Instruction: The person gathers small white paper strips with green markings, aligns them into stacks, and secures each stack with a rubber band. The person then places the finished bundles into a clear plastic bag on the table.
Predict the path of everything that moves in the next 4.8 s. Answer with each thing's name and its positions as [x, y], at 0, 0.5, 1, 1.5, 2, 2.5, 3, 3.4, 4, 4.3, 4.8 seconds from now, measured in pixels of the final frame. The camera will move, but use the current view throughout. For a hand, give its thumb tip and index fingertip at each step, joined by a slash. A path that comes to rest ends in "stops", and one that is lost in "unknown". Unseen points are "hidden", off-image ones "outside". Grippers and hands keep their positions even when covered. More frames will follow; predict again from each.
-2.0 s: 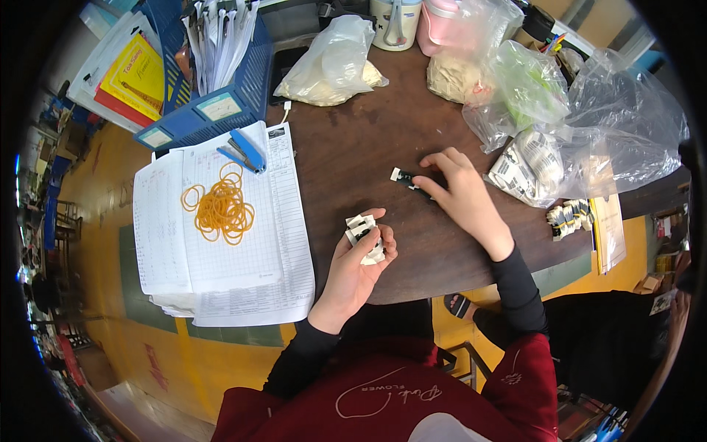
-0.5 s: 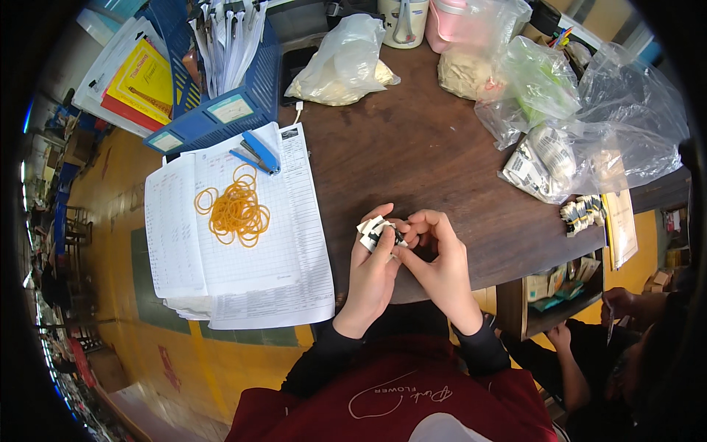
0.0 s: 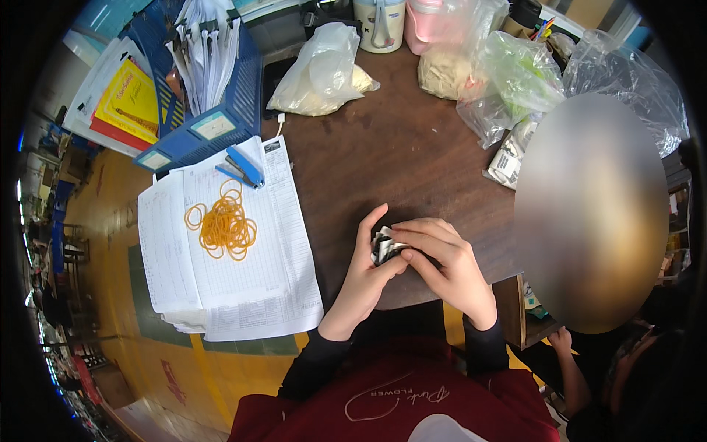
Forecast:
stack of white paper strips with green markings: [387, 246] [389, 267] [395, 262] [409, 273] [408, 271] [419, 234] [424, 239] [434, 236] [291, 283] [209, 285] [225, 271]
yellow rubber band: hidden hidden hidden hidden hidden hidden hidden hidden hidden [251, 233] [220, 218]
left hand: [407, 259]/[385, 209] [369, 230]/[386, 206] [388, 250]/[392, 215] [409, 266]/[390, 214] [404, 277]/[419, 220] [419, 247]/[418, 222] [419, 250]/[417, 226] [419, 260]/[419, 228] [286, 304]/[270, 287] [210, 293]/[205, 279] [227, 283]/[214, 269]
right hand: [403, 267]/[392, 233] [391, 290]/[382, 230] [391, 292]/[382, 236] [398, 294]/[385, 236] [424, 276]/[415, 256] [437, 253]/[429, 215] [433, 252]/[432, 217] [446, 244]/[443, 213] [315, 229]/[301, 216] [262, 224]/[258, 223] [228, 219]/[209, 205]

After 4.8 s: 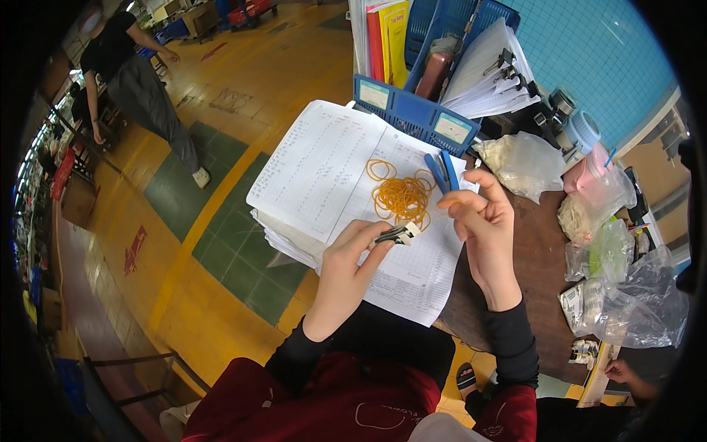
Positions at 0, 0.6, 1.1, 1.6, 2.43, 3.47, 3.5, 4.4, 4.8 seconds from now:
stack of white paper strips with green markings: [397, 234] [444, 239] [440, 245] [429, 237] [457, 258] [470, 317] [464, 313] [477, 282] [498, 279]
yellow rubber band: [453, 202] [471, 224] [488, 244] [484, 273] [452, 302] hidden hidden [507, 309] [488, 306]
left hand: [387, 244]/[387, 224] [435, 250]/[446, 238] [433, 260]/[436, 237] [427, 248]/[433, 248] [448, 249]/[457, 250] [478, 302]/[481, 299] [480, 298]/[483, 298] [480, 285]/[487, 277] [491, 282]/[495, 277]
right hand: [456, 207]/[456, 187] [454, 219]/[449, 179] [482, 257]/[495, 226] [530, 291]/[534, 296] [458, 347]/[457, 342] [500, 344]/[525, 311] [489, 341]/[504, 325] [504, 340]/[514, 311] [470, 335]/[472, 329]

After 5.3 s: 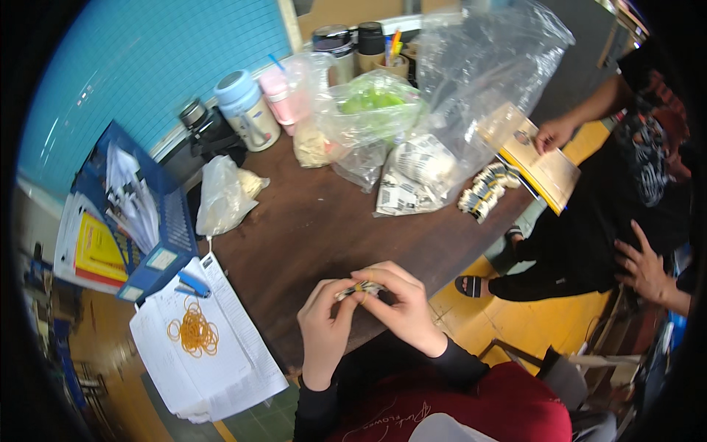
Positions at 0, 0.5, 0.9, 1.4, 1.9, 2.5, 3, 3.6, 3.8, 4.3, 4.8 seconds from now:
stack of white paper strips with green markings: [360, 291] [522, 144] hidden hidden hidden hidden hidden hidden hidden hidden hidden
small clear plastic bag: [372, 125] [371, 121] [373, 121] [341, 148] [326, 169] [324, 172] [330, 178] [346, 170] [343, 167] [332, 166] [325, 169]
bunch of rubber-banded strip bundles: [487, 189] [487, 189] [487, 189] [482, 195] [474, 201] [471, 207] [455, 235] [443, 148] [325, 171] stops
left hand: [354, 295]/[351, 283] [343, 125]/[326, 116] [354, 119]/[338, 110] [308, 182]/[292, 131] [282, 207]/[275, 148] [283, 208]/[275, 147] [290, 190]/[283, 144] [318, 192]/[286, 133] [323, 198]/[289, 127] [303, 194]/[290, 130] [316, 202]/[292, 116]
right hand: [360, 297]/[357, 274] [524, 162]/[533, 141] [400, 76]/[391, 57] [484, 197]/[501, 165] [466, 217]/[471, 173] [465, 238]/[465, 189] [435, 276]/[433, 240] [485, 121]/[425, 128] [345, 142]/[332, 127] [455, 206]/[459, 190] [353, 161]/[343, 137]

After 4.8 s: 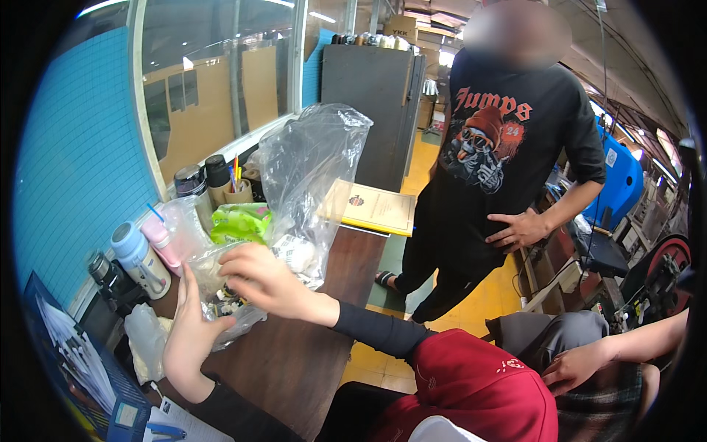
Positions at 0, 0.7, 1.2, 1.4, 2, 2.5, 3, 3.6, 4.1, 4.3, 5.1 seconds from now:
small clear plastic bag: [223, 296] [229, 314] outside outside hidden hidden hidden hidden hidden hidden hidden
bunch of rubber-banded strip bundles: [225, 301] [215, 341] outside outside hidden hidden hidden hidden hidden hidden hidden
large clear plastic bag: [309, 188] [309, 188] [309, 188] [309, 188] [309, 188] [309, 188] [329, 244] [251, 340] [249, 330] [244, 322] [248, 343]
pile of loose white printed labels: [290, 292] [290, 292] [290, 292] [290, 292] [290, 292] [290, 292] [271, 318] [246, 360] [252, 356] [249, 347] hidden
small clear packet of white labels: [295, 254] [295, 254] [295, 254] [295, 254] [295, 254] [295, 254] [284, 285] hidden hidden hidden hidden
left hand: [228, 324]/[183, 261] [253, 273]/[232, 226] [328, 427]/[281, 418] outside unknown
right hand: [242, 280]/[230, 265] [371, 286]/[382, 249] outside outside [290, 391]/[268, 375] [330, 276]/[331, 243] [302, 331]/[290, 316] [259, 304]/[246, 274] [214, 294]/[203, 294] [199, 269]/[190, 270] [231, 340]/[181, 303]

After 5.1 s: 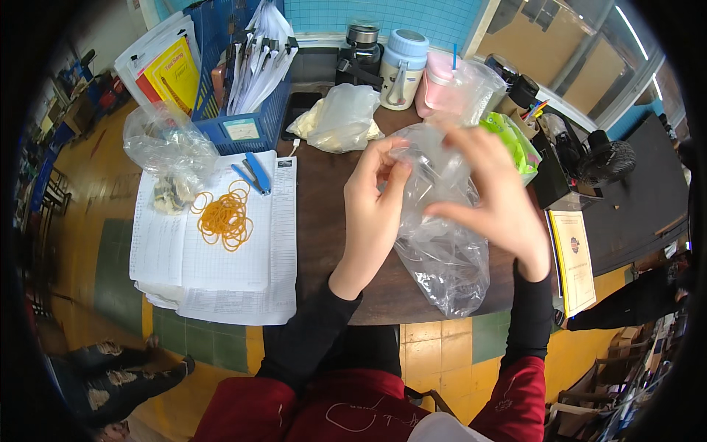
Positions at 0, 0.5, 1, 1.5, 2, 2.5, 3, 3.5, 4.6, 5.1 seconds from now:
large clear plastic bag: [440, 215] [442, 206] [438, 194] [426, 162] [431, 131] [484, 95] [534, 88] [591, 146] [498, 177] [633, 215]
small clear packet of white labels: hidden hidden hidden hidden [407, 152] [422, 156] stops
left hand: [407, 163]/[401, 140] [430, 193]/[402, 165] [395, 163]/[387, 153] [366, 213]/[359, 204] [370, 244]/[349, 207] [367, 244]/[344, 207] [399, 207]/[328, 149] [380, 143]/[387, 134] [380, 176]/[415, 139] [385, 242]/[400, 228]
right hand: [441, 197]/[448, 125] [433, 134]/[437, 129] [435, 127]/[445, 128] [391, 82]/[403, 81] [458, 3]/[467, 12] [569, 13]/[562, 14] unknown

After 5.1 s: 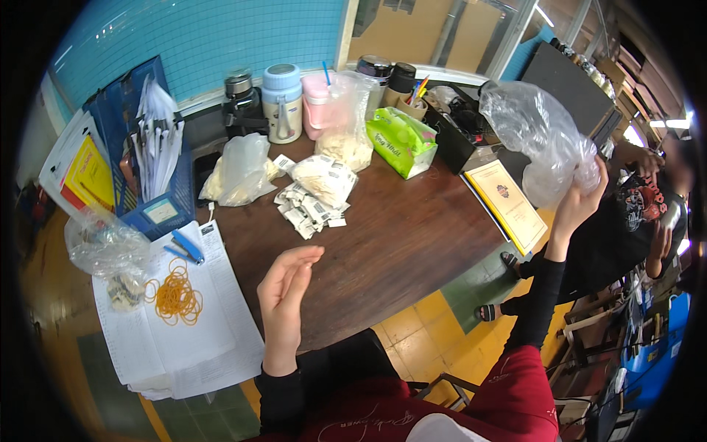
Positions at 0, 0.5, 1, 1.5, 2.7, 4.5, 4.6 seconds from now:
large clear plastic bag: [541, 141] [475, 194] [480, 187] [542, 186] [610, 224] [566, 197] [566, 197]
small clear packet of white labels: [325, 178] [325, 178] [325, 178] [325, 178] [325, 178] [345, 258] [346, 259]
left hand: [310, 266]/[318, 250] [315, 278]/[321, 273] [332, 291]/[336, 285] [326, 295]/[331, 291] [348, 301]/[349, 293] [329, 278]/[339, 269] [321, 280]/[333, 269]
right hand: [575, 180]/[590, 154] [488, 200]/[497, 179] [496, 172]/[512, 150] [564, 203]/[570, 197] [604, 220]/[611, 223] [358, 234]/[353, 230] [364, 232]/[354, 233]

